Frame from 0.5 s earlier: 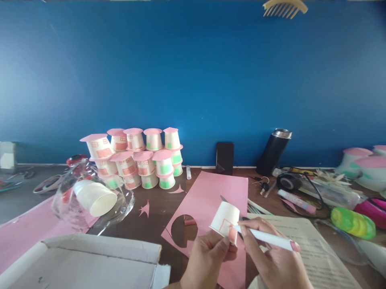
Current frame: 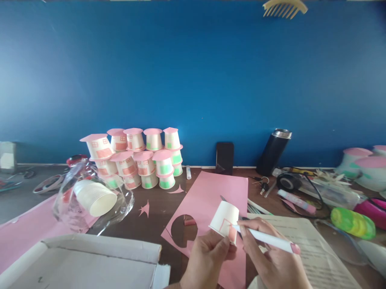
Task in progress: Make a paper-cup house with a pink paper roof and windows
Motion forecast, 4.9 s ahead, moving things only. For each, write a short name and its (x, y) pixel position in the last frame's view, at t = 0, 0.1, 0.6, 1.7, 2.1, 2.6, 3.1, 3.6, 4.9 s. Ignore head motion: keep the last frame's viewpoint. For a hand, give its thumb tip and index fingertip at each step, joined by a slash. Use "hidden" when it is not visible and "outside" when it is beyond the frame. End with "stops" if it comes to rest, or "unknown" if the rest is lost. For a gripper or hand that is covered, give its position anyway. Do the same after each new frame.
left hand: (232, 234)/(235, 250) (232, 234)/(234, 251) (234, 235)/(236, 255) (220, 223)/(231, 235) (222, 223)/(228, 233) (223, 226)/(232, 232) (224, 225)/(232, 232) (223, 225)/(231, 233) (225, 226)/(231, 235)
right hand: (243, 229)/(240, 229) (243, 229)/(239, 228) (241, 234)/(237, 237) (240, 234)/(235, 237) (242, 234)/(236, 236) (242, 234)/(237, 233) (244, 231)/(240, 232) (244, 229)/(240, 229) (241, 232)/(236, 235)

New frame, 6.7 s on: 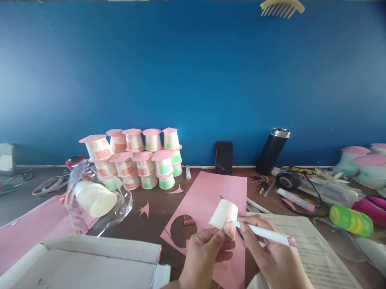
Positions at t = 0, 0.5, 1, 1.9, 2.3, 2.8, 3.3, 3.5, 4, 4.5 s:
white marker with pink end: (264, 233) (261, 241) (264, 234) (263, 234) (263, 234) (260, 239) (259, 239) (259, 241) (261, 238) (263, 234)
right hand: (242, 226)/(238, 224) (241, 233)/(236, 235) (242, 228)/(238, 228) (241, 228)/(237, 227) (242, 229)/(237, 224) (240, 231)/(235, 232) (238, 231)/(234, 232) (238, 233)/(233, 233) (239, 231)/(234, 231) (242, 228)/(237, 225)

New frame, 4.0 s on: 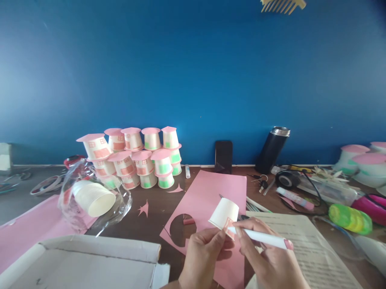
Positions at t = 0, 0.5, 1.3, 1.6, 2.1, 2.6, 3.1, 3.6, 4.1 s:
right hand: (239, 230)/(234, 230) (241, 227)/(237, 224) (241, 228)/(237, 226) (241, 227)/(236, 222) (241, 226)/(238, 223) (242, 224)/(240, 225) (239, 230)/(234, 234) (239, 230)/(236, 238) (239, 231)/(234, 231)

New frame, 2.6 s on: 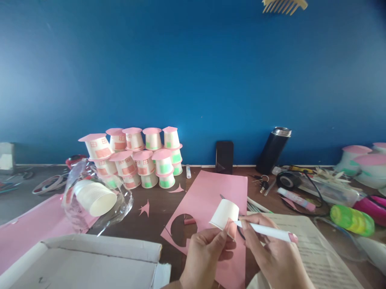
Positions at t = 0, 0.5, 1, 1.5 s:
white marker with pink end: (265, 230) (262, 238) stops
right hand: (243, 224)/(241, 225) (240, 231)/(235, 234) (240, 230)/(237, 238) (240, 231)/(235, 231)

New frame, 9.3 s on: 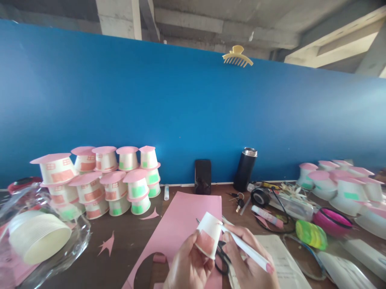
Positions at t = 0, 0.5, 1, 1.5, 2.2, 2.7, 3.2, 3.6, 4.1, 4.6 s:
left hand: (199, 230)/(203, 230) (197, 230)/(202, 230) (196, 231)/(201, 231) (198, 230)/(202, 230) (199, 230)/(201, 231) (198, 230)/(202, 230) (197, 230)/(202, 230) (197, 230)/(202, 230) (198, 229)/(202, 230) (210, 243)/(206, 238)
right hand: (228, 239)/(225, 231) (228, 239)/(226, 231) (228, 240)/(225, 232) (227, 241)/(224, 232) (226, 241)/(223, 234) (225, 241)/(222, 235) stops

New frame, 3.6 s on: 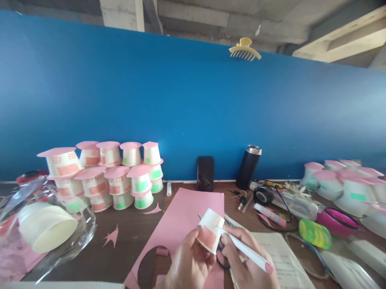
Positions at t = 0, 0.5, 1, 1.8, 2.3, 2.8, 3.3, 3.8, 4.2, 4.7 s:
white marker with pink end: (244, 248) (244, 249) (243, 247) (255, 247) (255, 247) (254, 246) stops
left hand: (200, 226)/(204, 226) (200, 225)/(204, 226) (213, 239)/(208, 234) (209, 238)/(207, 235) (210, 237)/(209, 235) (211, 237)/(210, 234) (212, 237)/(210, 231) (210, 236)/(209, 233) stops
right hand: (226, 238)/(222, 232) (226, 238)/(222, 232) (226, 238)/(223, 231) (234, 235)/(231, 227) stops

